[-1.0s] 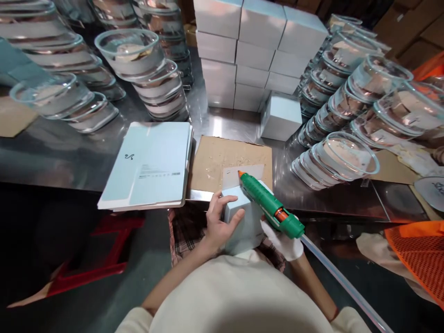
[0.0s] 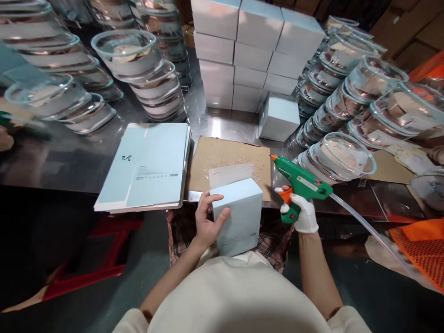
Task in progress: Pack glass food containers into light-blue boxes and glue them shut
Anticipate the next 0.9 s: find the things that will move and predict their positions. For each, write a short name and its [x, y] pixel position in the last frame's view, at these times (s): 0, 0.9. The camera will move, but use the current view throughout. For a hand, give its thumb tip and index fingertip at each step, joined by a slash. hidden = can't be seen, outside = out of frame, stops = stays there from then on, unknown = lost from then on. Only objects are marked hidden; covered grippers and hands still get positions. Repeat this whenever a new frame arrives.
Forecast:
green hot glue gun: [300, 183] [278, 178]
light-blue box: [237, 215] [241, 227]
left hand: [228, 209]/[222, 199] [223, 214]/[213, 195]
right hand: [286, 190]/[279, 190] [266, 231]/[253, 205]

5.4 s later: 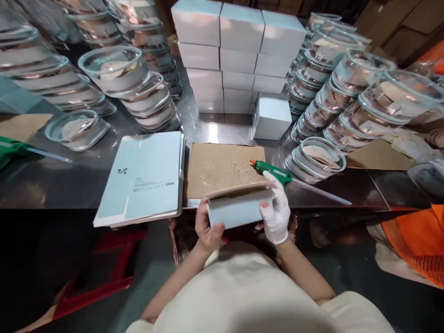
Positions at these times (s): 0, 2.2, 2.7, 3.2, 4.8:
green hot glue gun: [273, 173] [279, 195] [276, 182] stops
light-blue box: [239, 207] [236, 215] [232, 218] [241, 227] [240, 121]
right hand: [262, 206]/[259, 193] [268, 213]/[272, 213] [275, 184]/[283, 196] [273, 212]/[250, 193] [262, 142]/[262, 129]

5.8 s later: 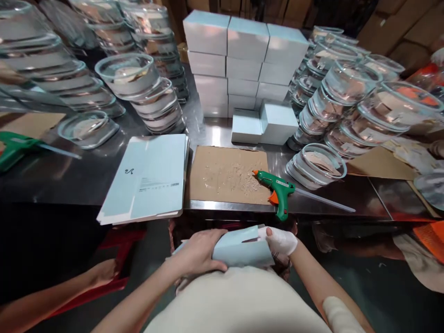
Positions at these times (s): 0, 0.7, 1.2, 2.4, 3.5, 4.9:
green hot glue gun: [277, 188] [277, 188] [276, 189] [259, 208] [271, 185] [275, 188]
light-blue box: [236, 248] [243, 213] [229, 221] [242, 225] [236, 227] [252, 211]
left hand: [223, 267]/[225, 230] [223, 244]/[222, 219] [221, 223]/[217, 212] [240, 213]/[234, 206] [224, 216]/[221, 207] [243, 228]/[214, 190]
right hand: [271, 233]/[246, 248] [265, 229]/[257, 211] [281, 203]/[284, 201] [252, 223]/[255, 219] [273, 188]/[280, 196] [285, 215]/[292, 200]

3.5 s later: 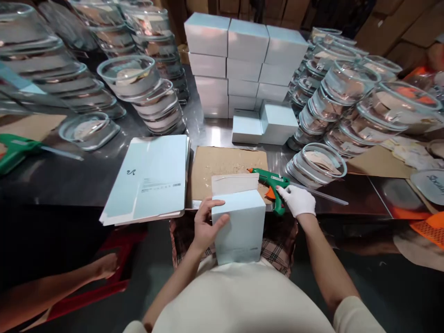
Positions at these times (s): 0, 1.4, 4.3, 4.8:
light-blue box: [238, 225] [257, 207] [275, 191] [231, 181]
lidded glass food containers: [321, 166] [321, 166] hidden [228, 181]
left hand: [226, 214]/[223, 205] [246, 225]/[216, 188] [266, 220]/[249, 183] [223, 208]/[209, 183]
right hand: [274, 186]/[281, 194] [287, 212]/[294, 197] unknown

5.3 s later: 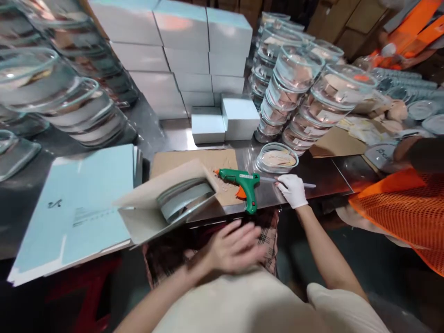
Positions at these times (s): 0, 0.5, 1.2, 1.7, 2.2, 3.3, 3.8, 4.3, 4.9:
green hot glue gun: [242, 182] [240, 181] [218, 186] [218, 186] [237, 182] [220, 216] [252, 188] [241, 187] [225, 185]
light-blue box: [170, 202] [170, 202] [176, 188] [177, 191] [172, 200] [206, 231] [199, 232] [203, 233] [193, 243]
left hand: [257, 234]/[260, 215] [262, 212]/[257, 194] [159, 226]/[169, 200] [174, 221]/[164, 204] [170, 222]/[155, 212] [204, 218]/[198, 213] [193, 222]/[187, 214] [193, 223]/[191, 214] [181, 226]/[183, 223]
right hand: [277, 183]/[274, 180] [273, 181]/[271, 180] [196, 197]/[187, 173] [215, 181]/[217, 169] [245, 194]/[245, 196] [222, 229]/[226, 223] [242, 198]/[248, 199] unknown

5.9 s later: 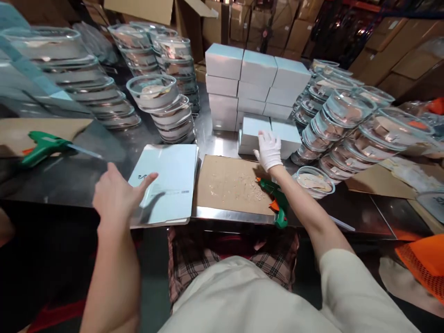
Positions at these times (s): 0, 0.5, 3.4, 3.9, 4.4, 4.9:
green hot glue gun: [275, 197] hidden [267, 216] [294, 206] [276, 191] [278, 190]
light-blue box: [165, 183] [241, 207] [248, 234] [247, 227] [250, 232] [252, 239]
left hand: [162, 175]/[143, 171] [222, 210]/[214, 192] [247, 220]/[243, 212] [238, 220]/[234, 212] stops
right hand: [256, 149]/[258, 133] [270, 210]/[277, 190] [261, 229]/[266, 230] [282, 215]/[285, 221] [277, 197]/[278, 197] [268, 231]/[257, 217]

